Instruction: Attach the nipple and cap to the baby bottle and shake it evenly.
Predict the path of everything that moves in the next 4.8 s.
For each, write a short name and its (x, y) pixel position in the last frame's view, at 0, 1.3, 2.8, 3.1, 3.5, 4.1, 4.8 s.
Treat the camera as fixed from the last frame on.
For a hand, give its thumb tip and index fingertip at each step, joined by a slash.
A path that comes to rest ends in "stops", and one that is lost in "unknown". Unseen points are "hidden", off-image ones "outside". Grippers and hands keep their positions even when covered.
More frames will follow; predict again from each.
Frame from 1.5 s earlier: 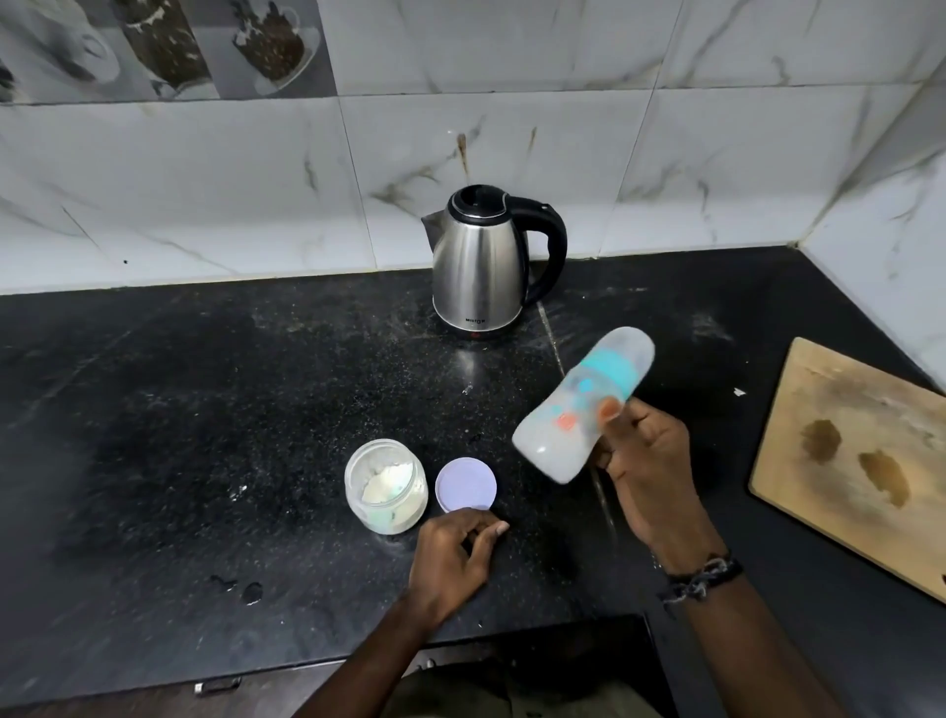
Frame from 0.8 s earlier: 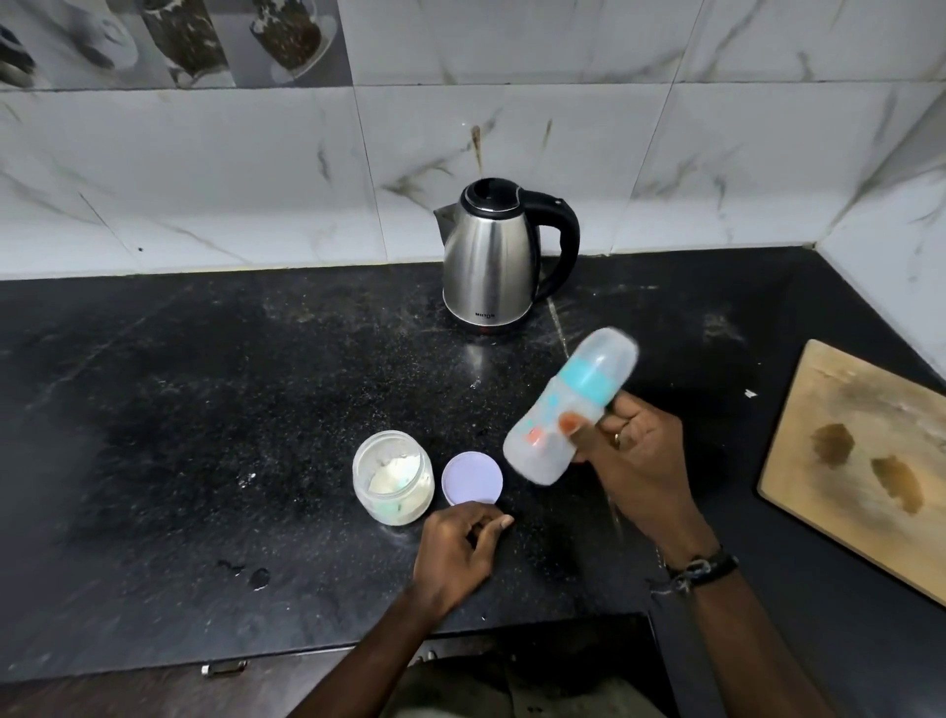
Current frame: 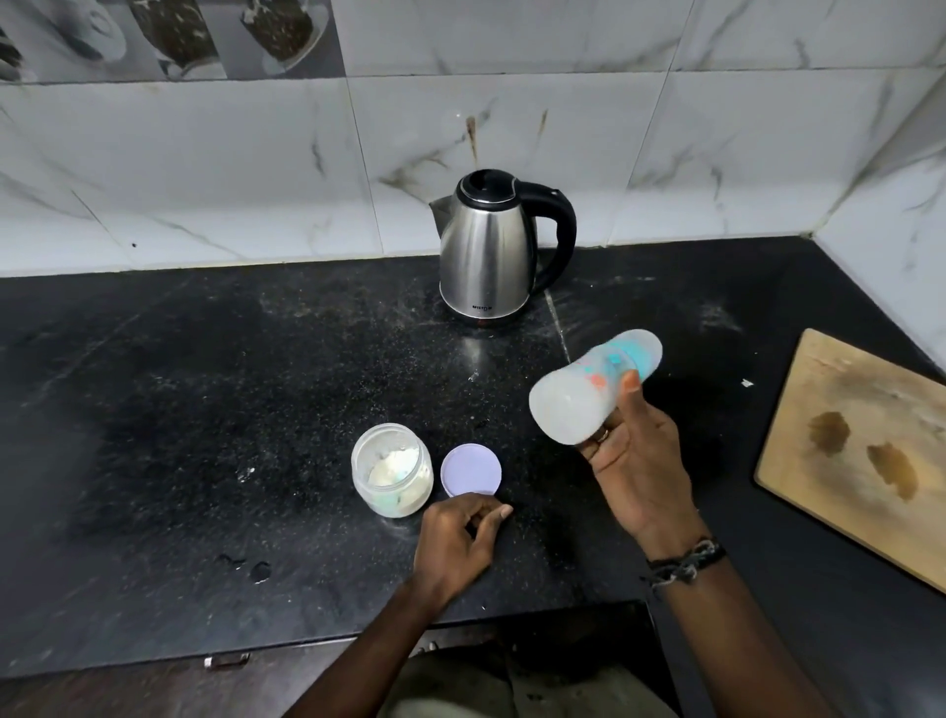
baby bottle with turquoise collar: (594, 386) (550, 416) (572, 403) (577, 401) (612, 385) (609, 381) (566, 415)
right hand: (608, 391)/(579, 383) (554, 413)/(552, 399) (582, 405)/(562, 395) (589, 398)/(568, 390) (643, 390)/(593, 376) (633, 392)/(587, 379) (579, 410)/(570, 393)

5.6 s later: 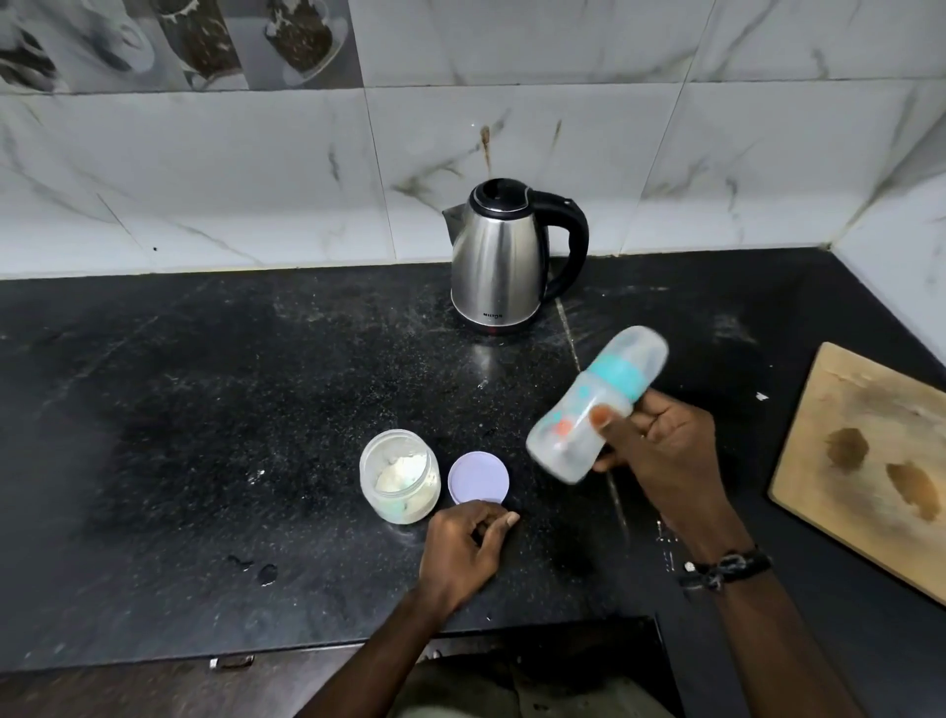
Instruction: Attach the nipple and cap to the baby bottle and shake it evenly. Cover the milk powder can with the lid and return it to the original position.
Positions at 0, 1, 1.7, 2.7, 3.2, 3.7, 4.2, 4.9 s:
baby bottle with turquoise collar: (597, 404) (584, 364) (540, 325) (533, 333) stops
clear milk powder jar: (401, 477) (401, 477) (401, 477) (401, 477) (401, 477) (401, 477) (423, 483) (452, 493)
round lavender lid: (479, 478) (479, 478) (479, 478) (479, 478) (471, 480) (478, 453) (454, 424) (458, 463)
left hand: (507, 509)/(507, 518) (507, 508)/(506, 519) (507, 507)/(505, 513) (490, 506)/(491, 513) (420, 517)/(400, 556) (433, 523)/(341, 466) (465, 517)/(404, 445) (495, 516)/(439, 439)
right hand: (602, 407)/(593, 390) (572, 387)/(585, 357) (528, 346)/(548, 320) (541, 382)/(540, 391) (454, 515)/(465, 443) (458, 472)/(457, 408) (453, 455)/(489, 439) (478, 493)/(407, 432)

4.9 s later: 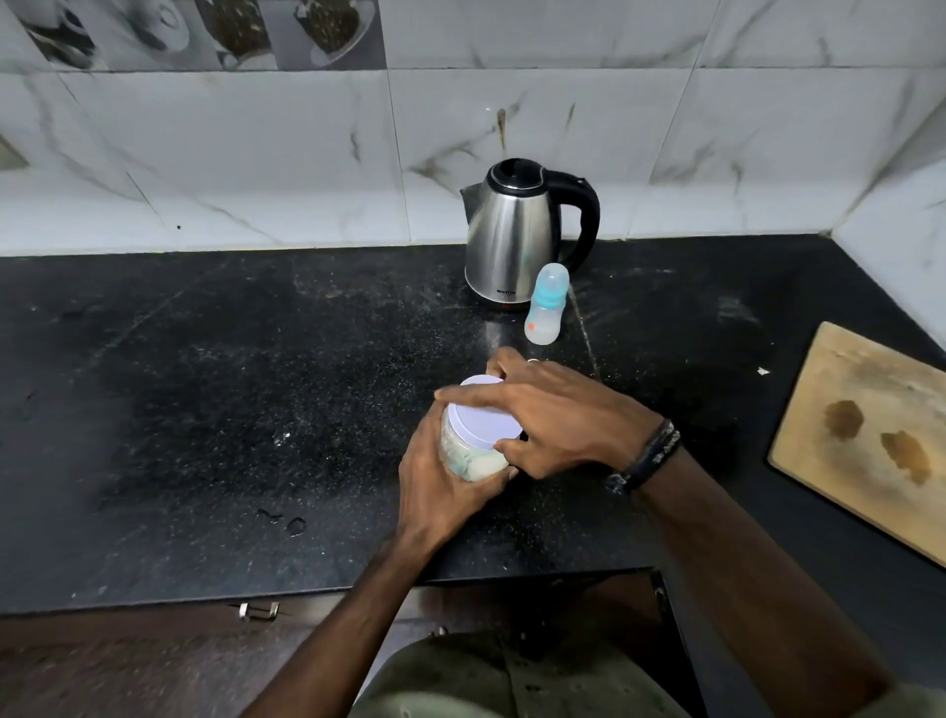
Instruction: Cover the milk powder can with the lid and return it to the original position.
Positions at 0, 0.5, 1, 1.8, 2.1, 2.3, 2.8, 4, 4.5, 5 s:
clear milk powder jar: (475, 444) (479, 443) (486, 449) (495, 450) (498, 453) (493, 454) (483, 440) (486, 409) (477, 341) (488, 307)
round lavender lid: (483, 412) (485, 412) (491, 418) (501, 419) (498, 413) (498, 417) (485, 406) (491, 379) (478, 318) (487, 287)
left hand: (516, 464)/(461, 396) (520, 461)/(474, 401) (531, 472)/(473, 397) (542, 478)/(489, 401) (546, 476)/(491, 407) (535, 479)/(483, 403) (524, 460)/(478, 392) (525, 421)/(466, 368) (516, 359)/(453, 317) (520, 325)/(464, 290)
right hand: (501, 439)/(436, 383) (501, 440)/(438, 402) (484, 442)/(488, 403) (491, 459)/(493, 396) (462, 433)/(518, 404) (469, 447)/(507, 397) (458, 435)/(495, 376) (496, 334)/(523, 356) (529, 329)/(548, 360) (523, 359)/(545, 383)

